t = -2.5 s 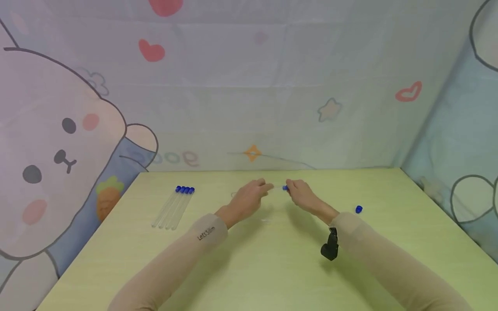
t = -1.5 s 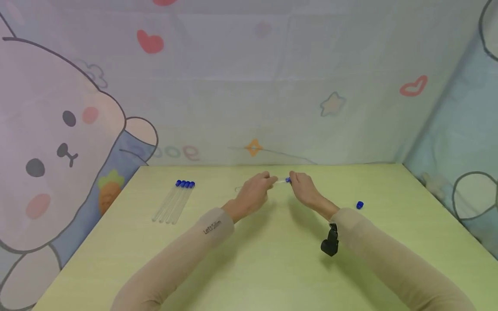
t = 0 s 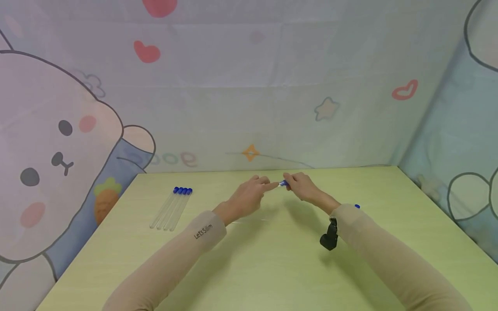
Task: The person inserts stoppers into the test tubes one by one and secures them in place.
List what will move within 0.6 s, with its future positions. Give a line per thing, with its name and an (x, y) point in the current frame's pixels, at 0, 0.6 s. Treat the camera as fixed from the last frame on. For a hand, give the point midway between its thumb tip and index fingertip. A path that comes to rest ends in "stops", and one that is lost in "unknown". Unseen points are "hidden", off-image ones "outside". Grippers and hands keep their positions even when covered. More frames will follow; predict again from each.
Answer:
clear glass test tube: (259, 193) (223, 190)
blue stopper: (284, 183) (245, 178)
left hand: (266, 186) (233, 184)
right hand: (282, 181) (305, 181)

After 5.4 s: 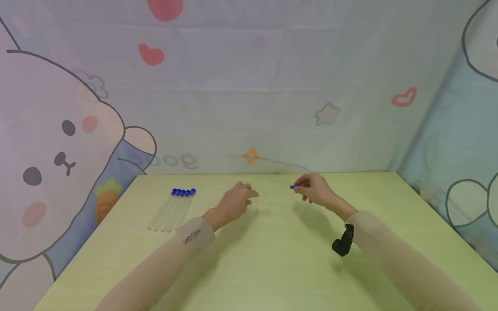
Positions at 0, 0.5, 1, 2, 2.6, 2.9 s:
blue stopper: (293, 187) (283, 192) (277, 196) (276, 195) (277, 194) (279, 191)
left hand: (252, 197) (255, 196) (257, 196) (258, 196) (259, 195) (261, 193)
right hand: (290, 186) (281, 191) (275, 194) (274, 193) (275, 192) (276, 188)

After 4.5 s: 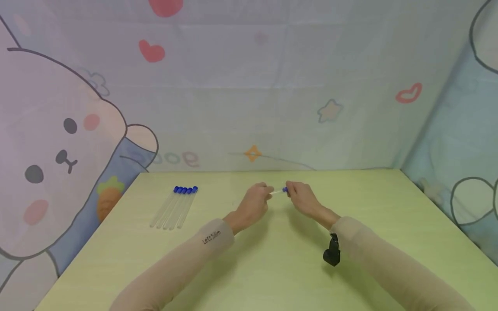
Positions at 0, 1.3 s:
clear glass test tube: (260, 196) (246, 194)
blue stopper: (285, 189) (268, 183)
left hand: (269, 192) (255, 188)
right hand: (284, 188) (296, 182)

